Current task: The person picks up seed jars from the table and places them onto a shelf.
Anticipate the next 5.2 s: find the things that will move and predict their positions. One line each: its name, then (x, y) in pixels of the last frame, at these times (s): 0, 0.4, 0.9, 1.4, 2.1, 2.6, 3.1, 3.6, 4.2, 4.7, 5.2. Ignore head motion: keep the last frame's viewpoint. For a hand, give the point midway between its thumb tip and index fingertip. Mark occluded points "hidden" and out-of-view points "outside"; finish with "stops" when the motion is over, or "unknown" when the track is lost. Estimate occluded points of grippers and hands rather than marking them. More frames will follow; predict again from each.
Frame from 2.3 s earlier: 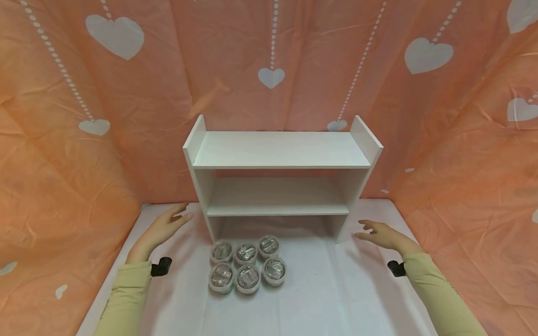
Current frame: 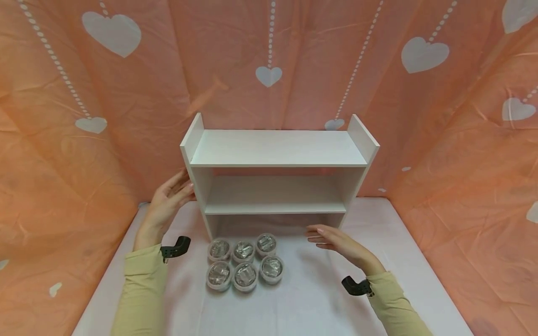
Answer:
clear seed jar with green label: (272, 270) (272, 270) (272, 270) (272, 270) (272, 270) (272, 269) (272, 269) (278, 267) (290, 258) (298, 244) (298, 235)
right hand: (309, 230) (299, 237) (290, 247) (284, 250) (276, 259) (270, 268) (270, 269) (276, 267) (289, 256) (297, 243) (297, 234)

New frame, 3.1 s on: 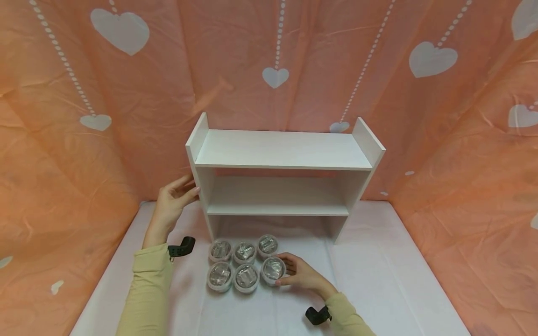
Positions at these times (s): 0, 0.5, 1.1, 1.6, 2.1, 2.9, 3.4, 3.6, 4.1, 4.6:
clear seed jar with green label: (273, 271) (279, 269) (292, 260) (301, 246) (301, 238) (289, 213) (283, 188) (277, 179) (259, 158) (252, 146)
right hand: (271, 271) (277, 269) (291, 258) (299, 246) (300, 236) (289, 212) (282, 186) (277, 176) (258, 152) (251, 138)

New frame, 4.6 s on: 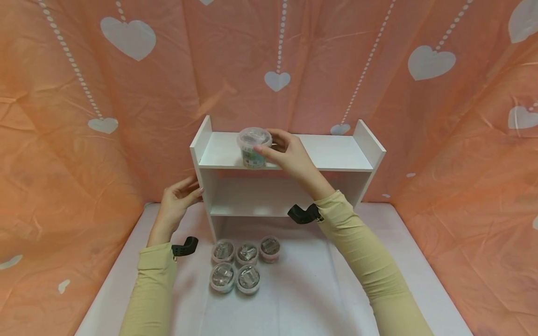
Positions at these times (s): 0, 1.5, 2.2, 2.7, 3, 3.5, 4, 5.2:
clear seed jar with green label: (255, 147) (240, 141) (236, 139) stops
right hand: (253, 140) (243, 134) (242, 128) (259, 127) (265, 131) (271, 145) (276, 168) (272, 218)

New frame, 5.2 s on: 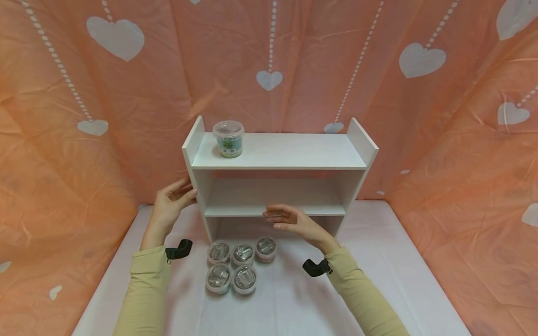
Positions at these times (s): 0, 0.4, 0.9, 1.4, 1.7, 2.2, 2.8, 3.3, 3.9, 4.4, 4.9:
clear seed jar with dark contents: (244, 280) (244, 280) (244, 280) (244, 280) (244, 280) (244, 280) (244, 280) (245, 279) (247, 278) (253, 277) (257, 278)
right hand: (267, 218) (261, 235) (258, 253) (255, 264) (253, 268) (250, 273) (247, 278) (246, 280) (248, 279) (253, 277) (256, 277)

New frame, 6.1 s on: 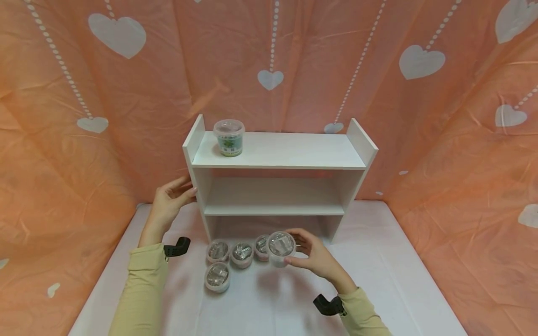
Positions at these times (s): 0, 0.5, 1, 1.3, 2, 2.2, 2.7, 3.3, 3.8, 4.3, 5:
clear seed jar with dark contents: (281, 248) (291, 234) (298, 220) (301, 207) (300, 173) (298, 164) (293, 150) (288, 144) (281, 141) (278, 140) (277, 139)
right hand: (280, 247) (291, 233) (298, 217) (301, 203) (301, 166) (299, 157) (293, 143) (289, 135) (283, 133) (279, 132) (285, 130)

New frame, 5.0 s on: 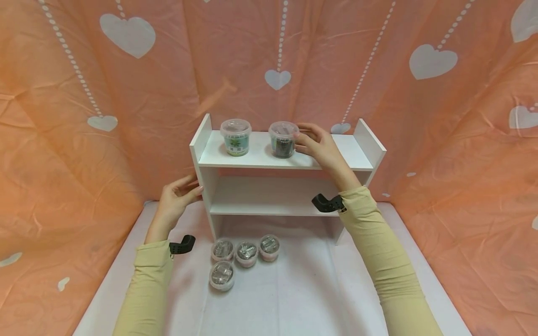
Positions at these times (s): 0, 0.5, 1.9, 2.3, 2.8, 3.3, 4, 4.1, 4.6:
right hand: (292, 130) (305, 135) (306, 178) (301, 191) (289, 207) (280, 222) (259, 243) (257, 245) (247, 254)

